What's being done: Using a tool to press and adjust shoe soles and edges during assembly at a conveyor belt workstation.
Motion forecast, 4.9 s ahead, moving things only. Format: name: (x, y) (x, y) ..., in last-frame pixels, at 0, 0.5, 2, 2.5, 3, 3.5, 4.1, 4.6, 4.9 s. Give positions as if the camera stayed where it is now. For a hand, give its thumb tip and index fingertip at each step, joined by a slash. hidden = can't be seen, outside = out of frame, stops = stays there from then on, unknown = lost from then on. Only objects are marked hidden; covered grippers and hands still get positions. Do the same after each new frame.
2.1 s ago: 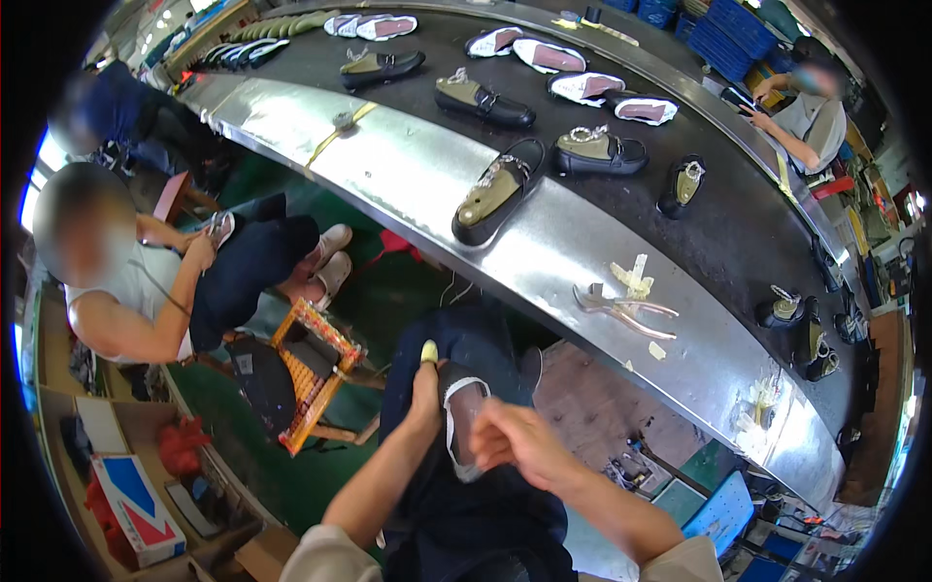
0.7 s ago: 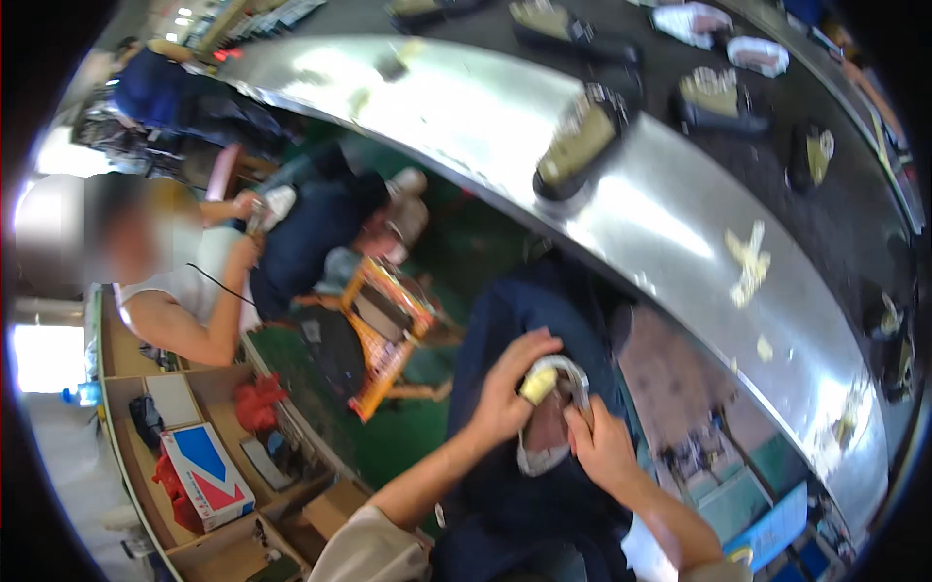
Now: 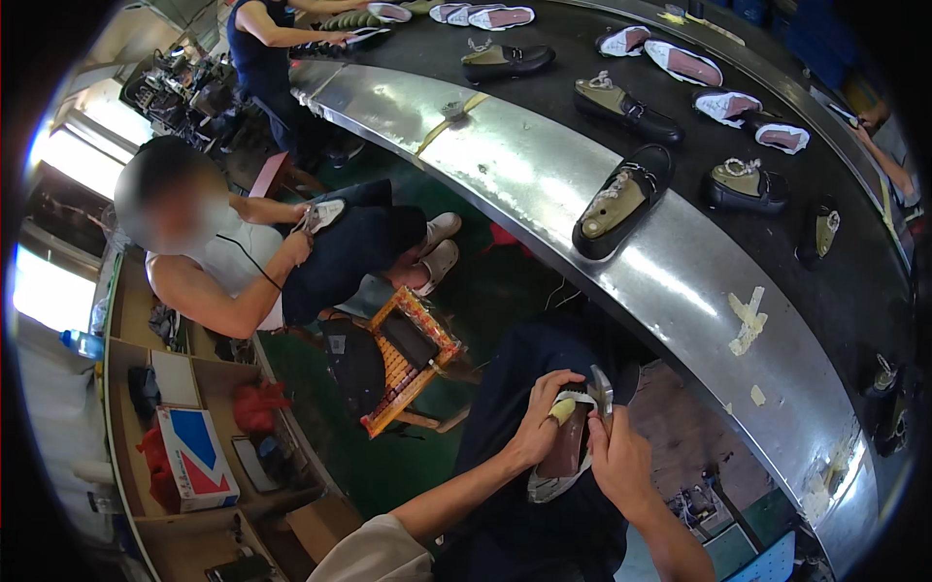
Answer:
metal lasting pliers: (603, 400) hidden (587, 468) (590, 434) (582, 433) (609, 424) (597, 459) (557, 442) (565, 434)
black loafer on green last: (562, 444) (563, 435) (555, 426) (574, 443) (566, 441) (564, 441) (567, 430) (556, 424) (551, 423)
left hand: (567, 408)/(574, 378) (554, 422)/(551, 380) (540, 464)/(525, 433) (545, 474)/(535, 428) (555, 435)/(546, 386) (570, 436)/(545, 385) (537, 413)/(552, 395) (531, 432)/(532, 398) (542, 437)/(523, 390)
right hand: (588, 423)/(597, 420) (596, 479)/(590, 471) (582, 486)/(596, 480) (597, 456)/(617, 451) (585, 458)/(601, 452) (602, 444)/(607, 446) (596, 468)/(591, 473) (563, 460)/(580, 458) (566, 457)/(579, 455)

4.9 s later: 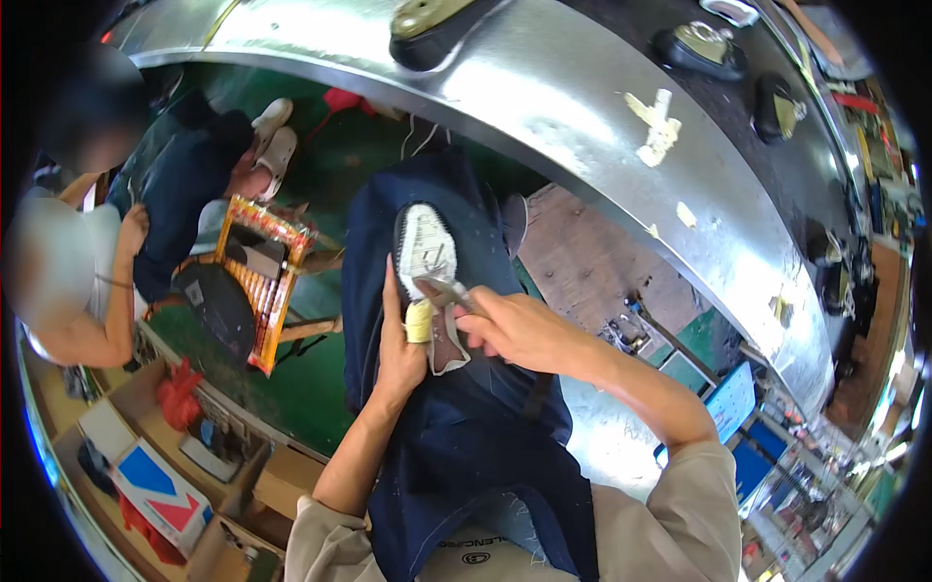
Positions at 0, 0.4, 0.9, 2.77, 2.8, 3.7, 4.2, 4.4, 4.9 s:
metal lasting pliers: (451, 297) (455, 312) (458, 295) (740, 212) (739, 210) (541, 221) (483, 230) (467, 223) (482, 303)
black loafer on green last: (431, 287) (435, 295) (437, 294) (787, 141) (783, 136) (800, 141) stops
black loafer on green last: (441, 26) (441, 26) (441, 26) (468, 12) (458, 15) (419, 278) (438, 301) (443, 305) (443, 311)
left hand: (429, 304)/(390, 255) (471, 336)/(406, 258) (423, 297)/(399, 249) (452, 75)/(409, 30) (449, 79)/(404, 36) (360, 250)/(405, 244) (422, 261)/(413, 216) (435, 267)/(426, 224) (436, 282)/(424, 235)
right hand: (464, 323)/(480, 315) (469, 332)/(482, 312) (463, 315)/(469, 317) (749, 158)/(767, 187) (747, 154)/(767, 182) (516, 231)/(509, 230) (468, 267)/(474, 238) (466, 249)/(473, 227) (481, 316)/(470, 321)

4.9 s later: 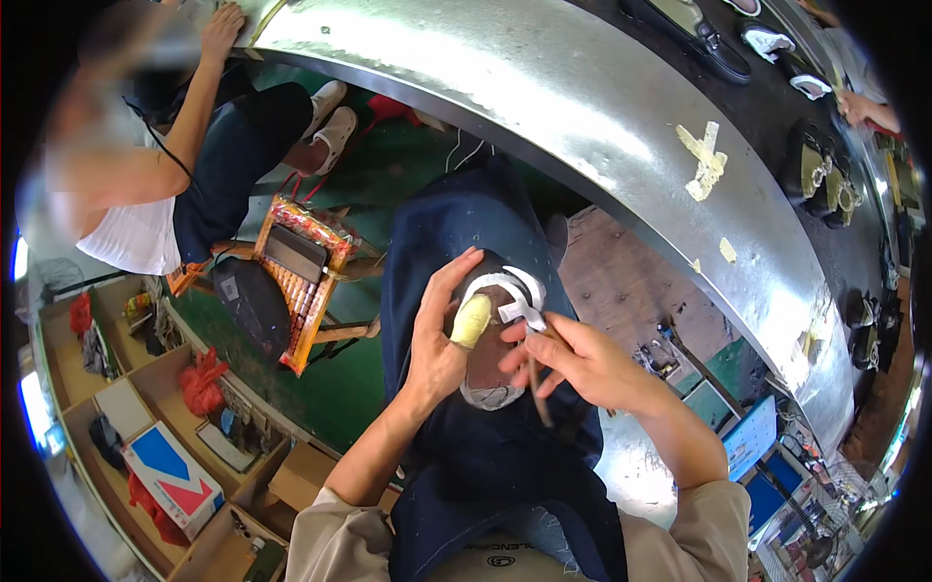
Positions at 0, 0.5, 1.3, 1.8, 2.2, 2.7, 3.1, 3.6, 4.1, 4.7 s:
metal lasting pliers: (529, 327) (519, 331) (532, 272) (504, 315) (485, 343) (507, 353) (521, 362) (496, 357) (529, 296) (503, 278)
black loafer on green last: (492, 335) (490, 336) (487, 326) (515, 318) (478, 299) (495, 302) (497, 305) (495, 301) (490, 314) (487, 311)
left hand: (485, 304)/(474, 255) (490, 293)/(490, 250) (475, 305)/(464, 262) (493, 308)/(487, 254) (451, 306)/(485, 305) (485, 310)/(504, 320) (484, 326)/(493, 321) (501, 363)/(452, 309) (462, 318)/(446, 281) (475, 298)/(451, 256)
right hand: (528, 341)/(515, 344) (514, 346)/(532, 337) (530, 310)/(546, 307) (553, 376)/(553, 368) (483, 361)/(501, 351) (514, 373)/(533, 357) (520, 383)/(544, 375) (517, 364)/(520, 345) (532, 327)/(551, 317) (503, 303)/(524, 291)

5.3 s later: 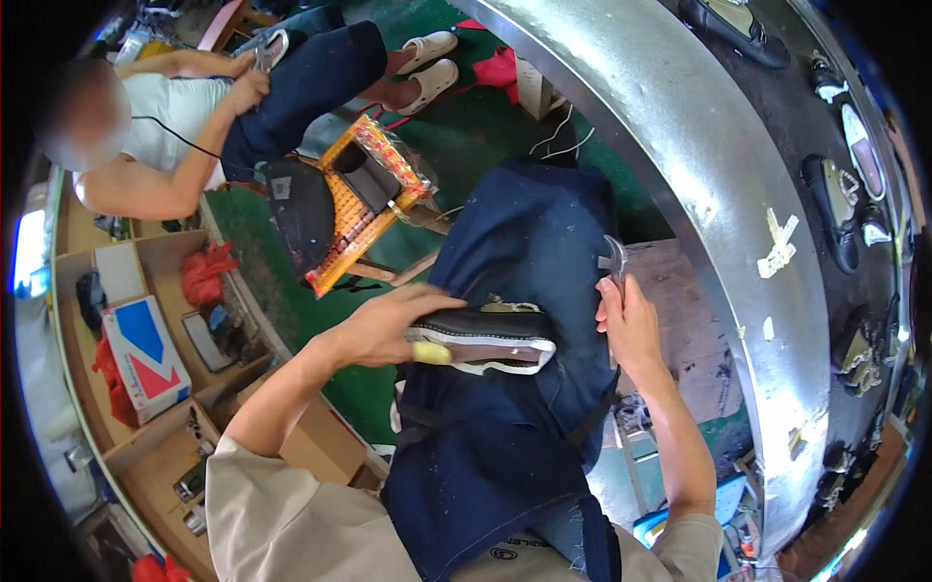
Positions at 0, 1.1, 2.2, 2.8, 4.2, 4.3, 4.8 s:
metal lasting pliers: (615, 276) (562, 317) (539, 313) (564, 314) (558, 329) (597, 306) (623, 312)
black loafer on green last: (482, 339) (549, 308) (539, 296) (543, 311) (537, 305) (541, 307) (529, 301)
left hand: (445, 363)/(465, 307) (516, 291)/(525, 258) (525, 308)/(500, 243) (533, 346)/(516, 269) (538, 278)/(519, 248) (558, 298)/(528, 247) (498, 259)/(528, 253)
right hand: (605, 280)/(603, 292) (572, 340)/(588, 334) (530, 338)/(553, 338) (566, 339)/(578, 326) (555, 331)/(552, 339) (580, 324)/(582, 329) (613, 308)/(610, 323)

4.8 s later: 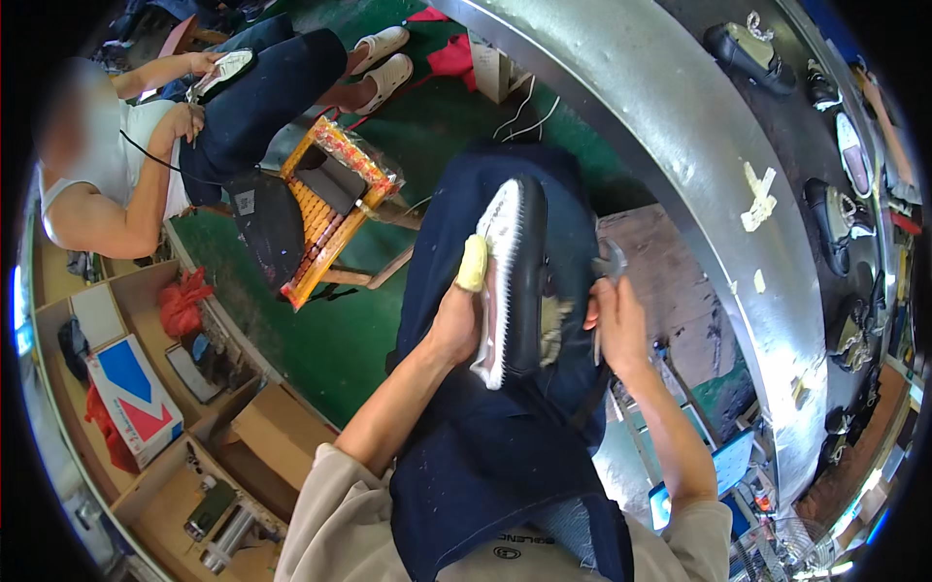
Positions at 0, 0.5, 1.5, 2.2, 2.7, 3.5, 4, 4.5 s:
metal lasting pliers: (607, 284) (726, 192) (734, 220) stops
black loafer on green last: (513, 282) (506, 268) (529, 284) (765, 208) (830, 212) stops
black loafer on green last: (821, 86) (821, 86) (821, 86) (821, 86) (821, 86) (672, 34) (601, 17) (589, 25)
black loafer on green last: (852, 153) (852, 153) (852, 153) (852, 153) (852, 153) (852, 153) hidden (506, 254)
left hand: (477, 244)/(505, 236) (486, 247)/(518, 246) (495, 255)/(535, 254) (677, 233)/(691, 158) (628, 117)/(641, 80) (581, 134)/(539, 73) (587, 99)/(548, 43) (493, 197)/(510, 172)
right hand: (597, 281)/(596, 297) (724, 213)/(736, 194) (532, 309)/(518, 283) (747, 255)/(732, 217) (830, 174)/(833, 204) (833, 151)/(842, 132) (851, 127)/(866, 134) (508, 160)/(512, 123)

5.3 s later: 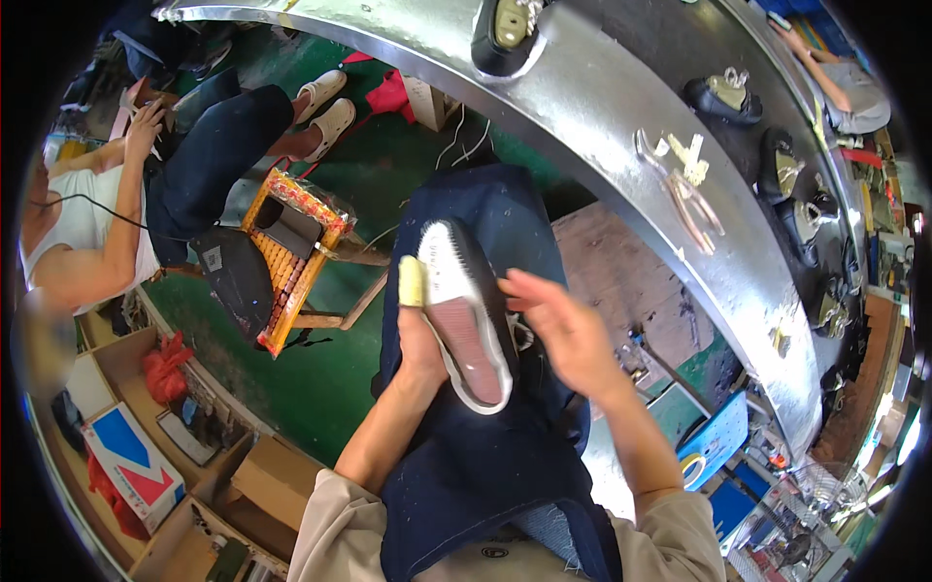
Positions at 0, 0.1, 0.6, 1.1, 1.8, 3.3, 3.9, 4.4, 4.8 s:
metal lasting pliers: (677, 189) (677, 189) (677, 189) (683, 177) (575, 225) (515, 262) (477, 322) (468, 340) (482, 357)
black loafer on green last: (463, 314) (469, 307) (460, 292) (492, 268) (482, 302) (466, 283) (473, 279) (460, 293) (463, 288)
left hand: (412, 268)/(466, 258) (413, 259)/(451, 251) (422, 247)/(466, 250) (416, 215)/(458, 195) (492, 267)/(475, 219) (455, 245)/(456, 210) (462, 231)/(472, 192) (430, 306)/(462, 302) (464, 302)/(474, 303)
right hand: (541, 302)/(524, 268) (569, 288)/(550, 263) (540, 308)/(546, 288) (695, 201)/(699, 187) (552, 256)/(552, 259) (496, 297)/(503, 287) (516, 338)/(512, 325) (482, 363)/(500, 357) (495, 384)/(517, 377)

